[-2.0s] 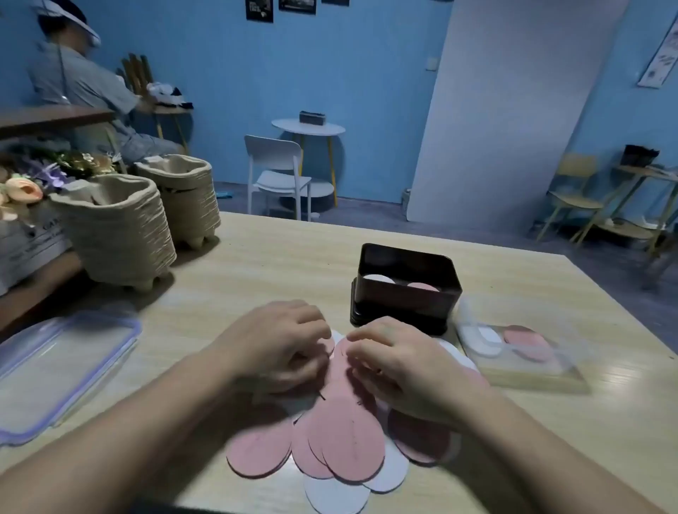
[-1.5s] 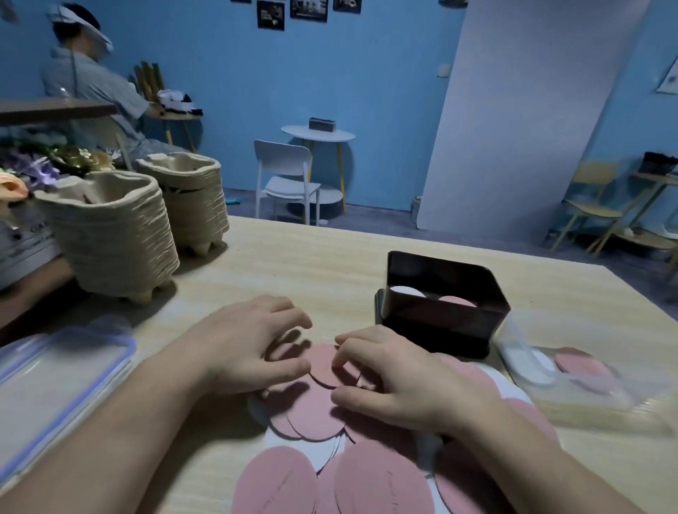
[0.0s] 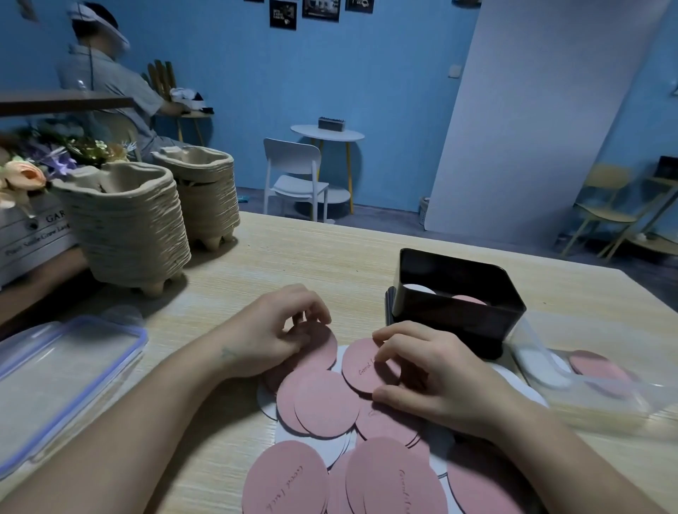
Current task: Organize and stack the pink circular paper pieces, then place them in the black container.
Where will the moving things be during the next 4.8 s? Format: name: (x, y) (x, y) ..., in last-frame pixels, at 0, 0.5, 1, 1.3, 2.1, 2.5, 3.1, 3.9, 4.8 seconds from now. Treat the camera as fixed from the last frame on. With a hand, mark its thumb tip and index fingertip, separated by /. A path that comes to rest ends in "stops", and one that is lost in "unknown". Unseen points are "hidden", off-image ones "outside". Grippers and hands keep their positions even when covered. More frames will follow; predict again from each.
stack of pink paper circles: (371, 366) (373, 362) (372, 342) (371, 345) (374, 343) (376, 346) (380, 348) (382, 355) (385, 349)
pink paper circle: (311, 346) (318, 348) (356, 336) (370, 344) (374, 343) (376, 346) hidden hidden hidden
pink paper circle: (326, 403) (326, 403) (326, 403) (326, 403) (326, 403) (326, 403) (328, 402) (327, 381) (349, 335)
left hand: (305, 333)/(326, 327) (310, 361)/(325, 324) (356, 364)/(358, 310) (372, 369)/(372, 318) (361, 368)/(363, 326) (365, 371)/(358, 339) (344, 401)/(351, 347) (332, 422)/(346, 354) (353, 367)/(349, 314)
right hand: (374, 391)/(384, 368) (375, 388)/(385, 363) (372, 366)/(382, 326) (374, 364)/(382, 317) (376, 377)/(384, 346) (373, 373)/(384, 351) (377, 373)/(389, 354) (379, 382)/(389, 363) (374, 378)/(385, 345)

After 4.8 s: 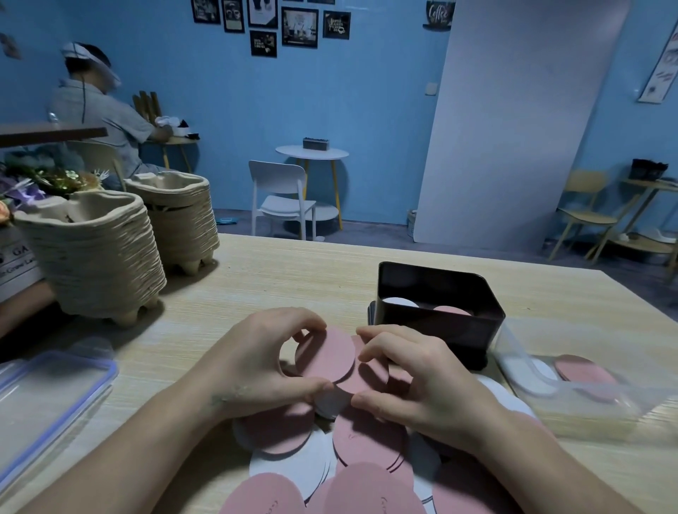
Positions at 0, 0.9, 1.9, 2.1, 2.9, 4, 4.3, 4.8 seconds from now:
stack of pink paper circles: (362, 367) (347, 356) (347, 376) (352, 371) (353, 378) (346, 367) (345, 365) (346, 376)
pink paper circle: (325, 355) (346, 356) (347, 376) hidden hidden hidden hidden hidden
pink paper circle: (280, 426) (280, 426) (280, 426) (279, 416) (285, 402) (345, 366) (345, 364) (345, 376)
left hand: (331, 388)/(327, 332) (348, 388)/(345, 330) (333, 395)/(331, 356) (291, 391)/(297, 362) (276, 433)/(293, 369) (344, 395)/(339, 339) (338, 392)/(335, 345) (338, 406)/(331, 369)
right hand: (352, 398)/(363, 363) (352, 384)/(371, 368) (340, 404)/(356, 373) (347, 403)/(359, 370) (353, 411)/(358, 381) (344, 393)/(356, 367) (344, 392)/(360, 370) (344, 411)/(357, 380)

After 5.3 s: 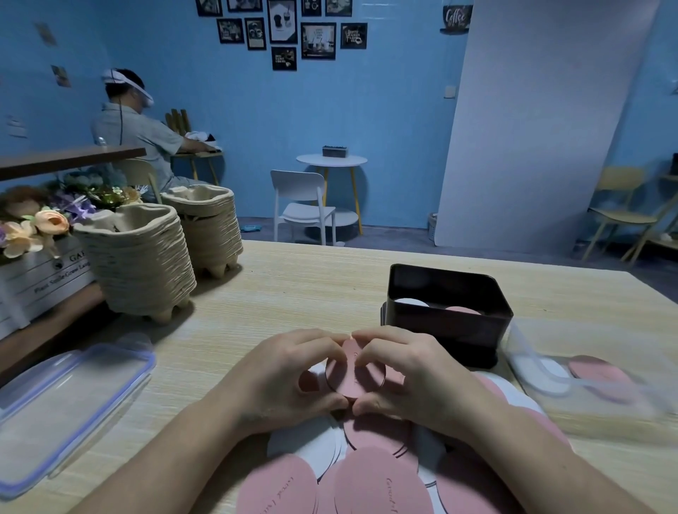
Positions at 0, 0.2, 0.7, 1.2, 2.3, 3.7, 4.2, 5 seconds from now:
stack of pink paper circles: (355, 369) (354, 372) (363, 367) (362, 375) (356, 361) (366, 357) (468, 270) (465, 306)
pink paper circle: hidden hidden (290, 389) (320, 369) (356, 361) hidden hidden hidden
left hand: (346, 399)/(339, 367) (348, 405)/(343, 363) (298, 422)/(308, 361) (327, 391)/(325, 349) (349, 392)/(339, 364) (360, 386)/(352, 360) (372, 341)/(371, 327) (358, 350)/(359, 341)
right hand: (350, 407)/(361, 369) (349, 404)/(358, 373) (359, 400)/(369, 370) (355, 405)/(356, 365) (352, 387)/(372, 365) (368, 383)/(380, 362) (465, 287)/(477, 278) (468, 292)/(485, 298)

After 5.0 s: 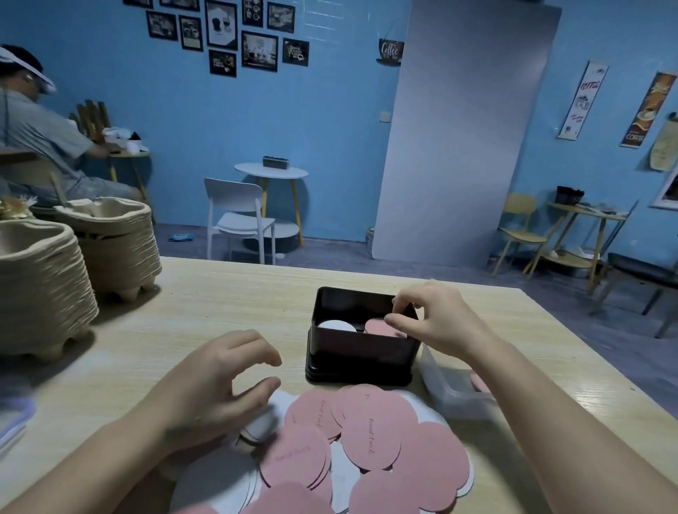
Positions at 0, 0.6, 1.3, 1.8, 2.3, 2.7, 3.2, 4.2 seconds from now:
stack of pink paper circles: hidden (195, 428) (201, 414) (237, 412) (255, 402) (239, 408) (246, 385) (254, 405)
pink paper circle: hidden hidden hidden (193, 428) (184, 403) (223, 405) (245, 384) (254, 405)
left hand: (276, 382)/(279, 371) (188, 436)/(205, 402) (204, 447)/(217, 384) (207, 456)/(217, 386) (187, 397)/(191, 365) (231, 393)/(227, 359) (232, 417)/(235, 367) (247, 436)/(241, 404)
right hand: (386, 315)/(401, 320) (260, 392)/(272, 390) (230, 431)/(235, 405) (243, 434)/(253, 410) (258, 423)/(267, 402) (238, 429)/(243, 385) (256, 406)/(261, 373) (252, 439)/(255, 405)

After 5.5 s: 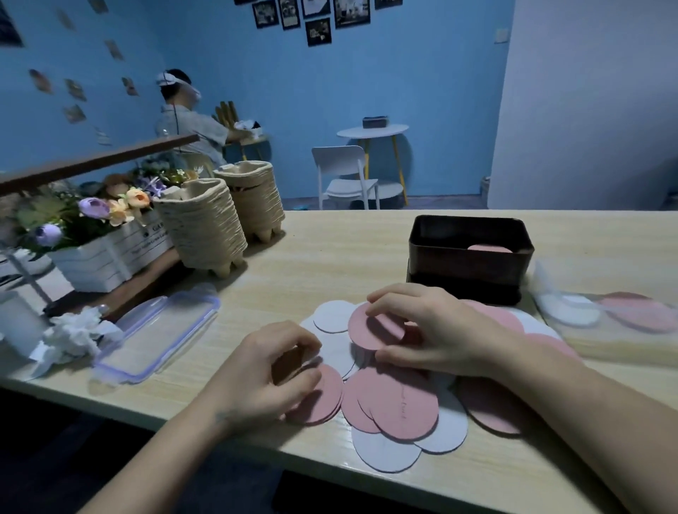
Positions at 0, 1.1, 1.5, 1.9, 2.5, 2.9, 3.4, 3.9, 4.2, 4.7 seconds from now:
stack of pink paper circles: (376, 326) (379, 322) (358, 325) (349, 326) (353, 330) (352, 332) (360, 335) (364, 333) (370, 330) (364, 332)
pink paper circle with writing: (311, 391) (338, 330) (342, 329) (347, 328) (354, 332) (354, 334) (360, 336) hidden hidden hidden
pink paper circle: hidden (312, 397) (312, 397) (312, 397) (312, 397) (312, 397) (312, 397) (312, 392) (313, 380) (346, 332)
left hand: (316, 372)/(316, 357) (345, 352)/(338, 304) (353, 357)/(339, 303) (343, 351)/(333, 311) (353, 356)/(340, 315) (350, 361)/(342, 320) (345, 357)/(338, 331) (317, 428)/(318, 360) (313, 407)/(311, 355) (358, 358)/(340, 322)
right hand: (375, 355)/(370, 317) (376, 350)/(364, 302) (361, 352)/(356, 323) (362, 348)/(367, 329) (355, 354)/(350, 323) (355, 358)/(357, 332) (362, 360)/(368, 339) (369, 360)/(375, 336) (373, 357)/(380, 336) (367, 356)/(364, 328)

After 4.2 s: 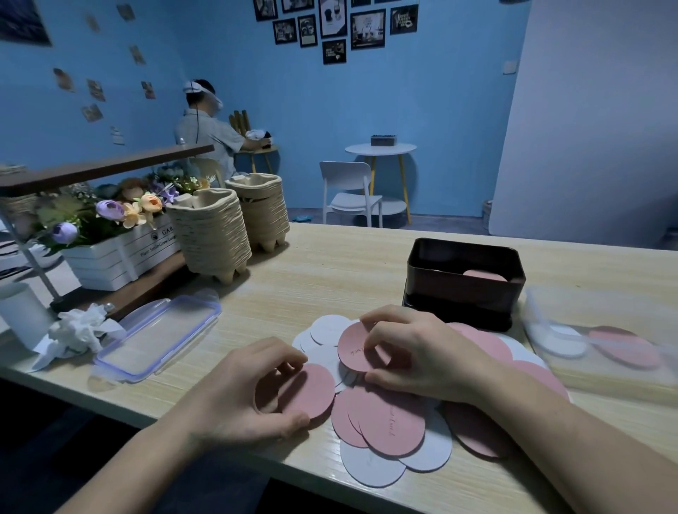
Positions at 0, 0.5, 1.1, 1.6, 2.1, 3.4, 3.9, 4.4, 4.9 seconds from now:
stack of pink paper circles: (364, 347) (359, 348) (358, 341) (358, 345) (359, 349) (420, 352) (404, 354) (401, 357) (400, 362)
pink paper circle: (306, 391) (341, 347) (356, 340) (358, 344) (359, 349) hidden hidden hidden hidden
pink paper circle with writing: (393, 419) (393, 419) (393, 419) (393, 419) (393, 419) (386, 372) (391, 355) (400, 357) (399, 362)
left hand: (305, 418)/(306, 367) (351, 373)/(336, 337) (347, 364)/(340, 329) (351, 372)/(344, 333) (351, 378)/(346, 334) (386, 397)/(386, 348) (391, 384)/(385, 330) (397, 383)/(390, 332) (398, 390)/(390, 336)
right hand: (365, 373)/(373, 353) (360, 371)/(358, 344) (360, 365)/(370, 343) (358, 367)/(368, 348) (360, 379)/(369, 353) (422, 386)/(420, 347) (408, 381)/(422, 362) (401, 388)/(415, 357) (401, 393)/(413, 363)

